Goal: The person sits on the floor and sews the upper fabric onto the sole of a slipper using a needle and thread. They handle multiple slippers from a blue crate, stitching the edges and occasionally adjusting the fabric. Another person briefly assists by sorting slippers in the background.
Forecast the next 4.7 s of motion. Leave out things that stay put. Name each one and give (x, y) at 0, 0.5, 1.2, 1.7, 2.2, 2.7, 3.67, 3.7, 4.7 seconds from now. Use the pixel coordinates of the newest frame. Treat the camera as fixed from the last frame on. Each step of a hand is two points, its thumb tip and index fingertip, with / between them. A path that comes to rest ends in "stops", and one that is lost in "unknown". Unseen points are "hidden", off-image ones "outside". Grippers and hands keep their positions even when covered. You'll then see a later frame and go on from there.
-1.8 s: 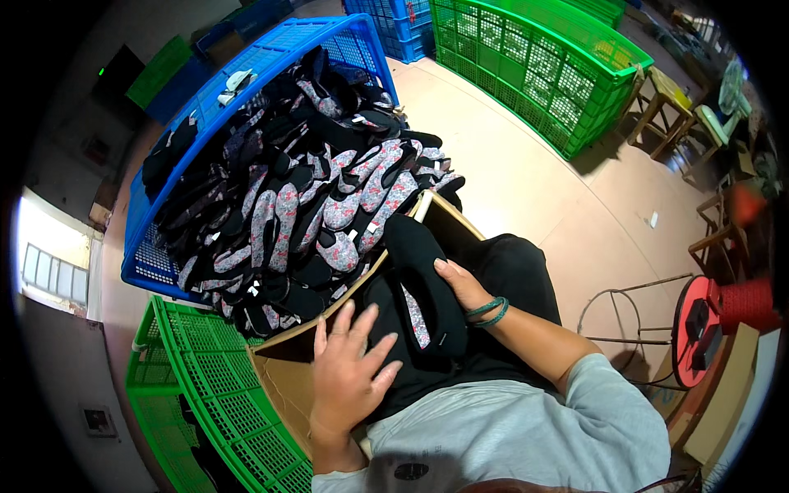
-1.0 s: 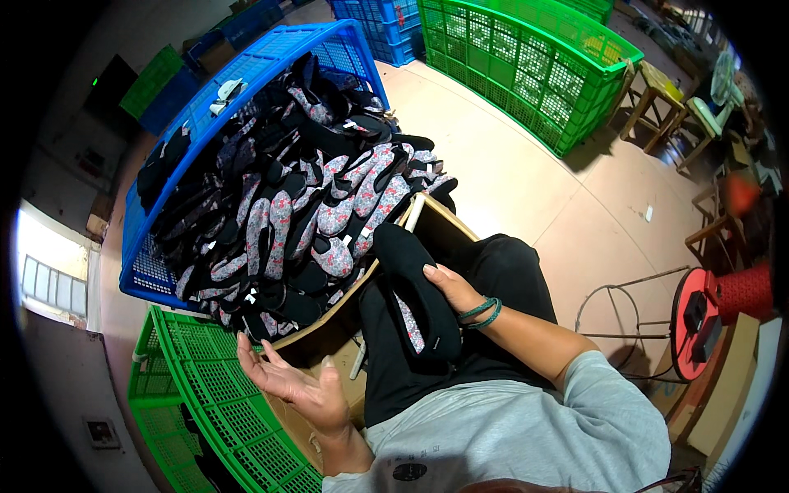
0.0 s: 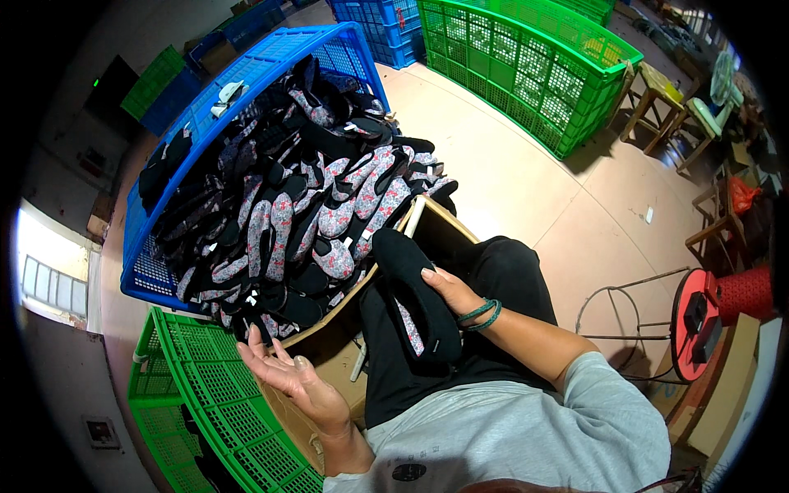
left hand: (309, 355)/(244, 340) (331, 381)/(333, 392) (319, 368)/(323, 372) (336, 358)/(265, 329) (301, 361)/(294, 336) (306, 363)/(305, 350) (317, 373)/(325, 366) stops

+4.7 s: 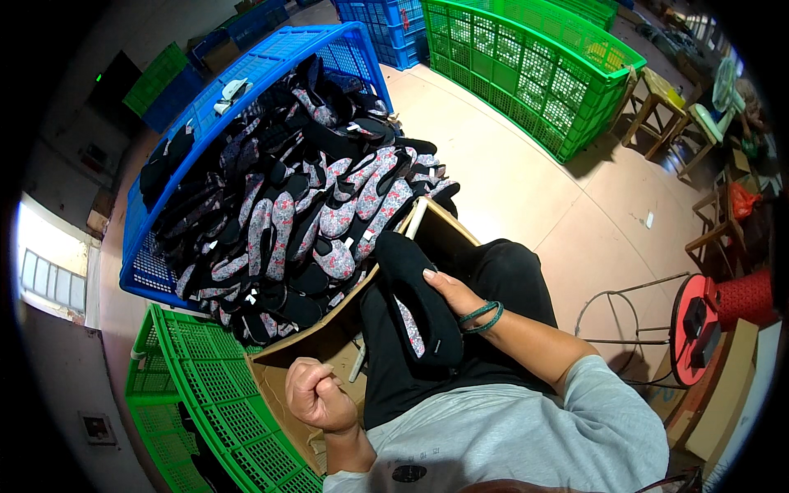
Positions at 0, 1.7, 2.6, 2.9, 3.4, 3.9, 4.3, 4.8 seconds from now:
black slipper with floral lining: (418, 299) (418, 299) (418, 299) (418, 299) (418, 300) (412, 303) (407, 301) (393, 296)
left hand: (323, 374)/(329, 367) (327, 372)/(332, 366) (331, 368)/(336, 362) (332, 367)/(337, 361) (335, 364)/(339, 360) (391, 328)/(379, 305) (383, 318)/(393, 298) (366, 334)/(375, 316)
right hand: (426, 270)/(409, 279) (427, 269)/(410, 278) (426, 269)/(410, 280) (426, 269)/(410, 279) (426, 270)/(410, 281) (420, 282)/(403, 283) (424, 295)/(405, 279) (442, 286)/(415, 265)

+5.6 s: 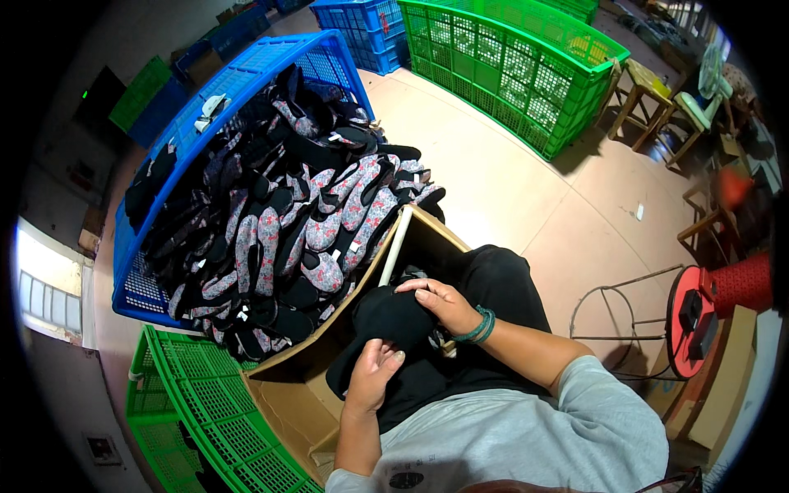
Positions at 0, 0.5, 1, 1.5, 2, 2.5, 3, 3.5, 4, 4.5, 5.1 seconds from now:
left hand: (401, 356)/(398, 330) (406, 358)/(404, 339) (405, 348)/(403, 353) (413, 345)/(413, 326) (411, 341)/(411, 325) (394, 331)/(397, 328) (389, 332)/(389, 320) stops
right hand: (417, 294)/(400, 292) (416, 296)/(418, 300) (414, 302)/(414, 304) (414, 305)/(411, 305) (413, 306)/(409, 305) (410, 307)/(403, 299) (406, 317)/(398, 301) stops

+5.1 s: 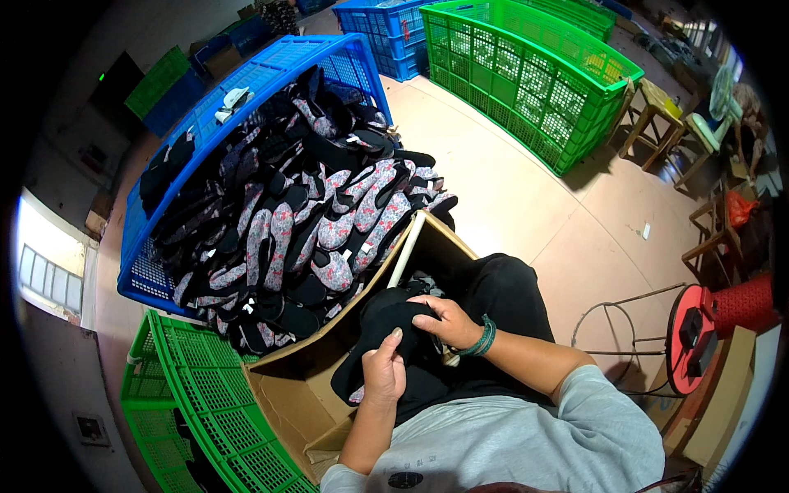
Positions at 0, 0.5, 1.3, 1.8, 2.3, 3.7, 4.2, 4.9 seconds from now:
black slipper with floral lining: (380, 340) (381, 343) (425, 362) (425, 364) (353, 314) (161, 452) hidden hidden
left hand: (397, 334)/(398, 322) (406, 333)/(405, 323) (398, 361)/(407, 350) (406, 365)/(426, 367) (337, 332)/(365, 314) (189, 464)/(184, 438) (243, 381)/(226, 380) (369, 278)/(352, 261)
right hand: (414, 321)/(406, 307) (415, 316)/(410, 308) (443, 278)/(452, 288) (444, 266)/(443, 275) (423, 307)/(412, 295) (414, 302)/(408, 301) (412, 311)/(405, 307) (411, 312)/(400, 310)

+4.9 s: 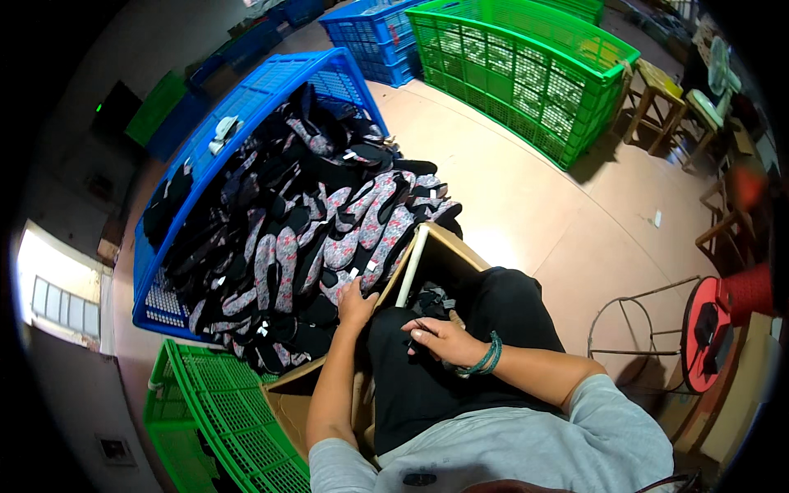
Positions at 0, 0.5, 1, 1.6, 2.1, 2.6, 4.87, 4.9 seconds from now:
floral inside-out slipper: (388, 243) (390, 240) (373, 251) (394, 393) (394, 401) stops
left hand: (376, 295)/(359, 279) (380, 278)/(362, 262) (366, 288)/(355, 285) (376, 426)/(382, 416) (375, 395)/(370, 368) (396, 355)/(395, 341) (410, 320)/(409, 327) (410, 320)/(409, 327)
right hand: (415, 333)/(405, 330) (409, 346)/(403, 340) (415, 329)/(403, 329) (416, 333)/(413, 321) (413, 348)/(408, 332) (414, 352)/(407, 331) (415, 338)/(423, 345) (415, 338)/(423, 345)

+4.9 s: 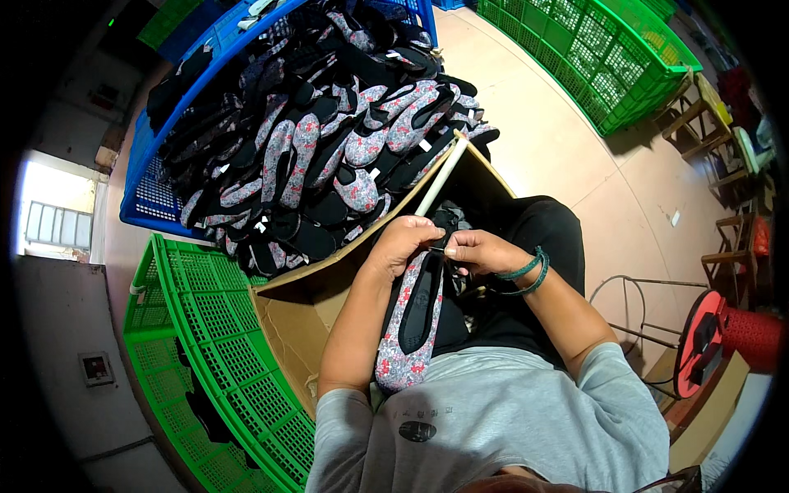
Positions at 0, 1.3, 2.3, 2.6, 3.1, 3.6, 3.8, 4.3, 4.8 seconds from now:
small thread snips: (441, 251) (440, 251) (438, 268) (436, 275) (427, 275) (425, 275) (425, 274) (426, 274) (448, 253)
left hand: (440, 230)/(438, 237) (412, 265)/(415, 248) (403, 274)/(399, 269) (398, 277)/(394, 277) (398, 272)/(400, 273) (402, 271)/(404, 272) (403, 272)/(404, 272) (398, 265)/(401, 267) (403, 232)/(408, 221)
right hand: (446, 250)/(452, 260) (444, 249)/(441, 262) (445, 269)/(441, 276) (444, 279)/(436, 274) (430, 287)/(434, 271) (429, 285)/(433, 271) (429, 284)/(433, 271) (429, 285)/(432, 272) (447, 255)/(444, 254)

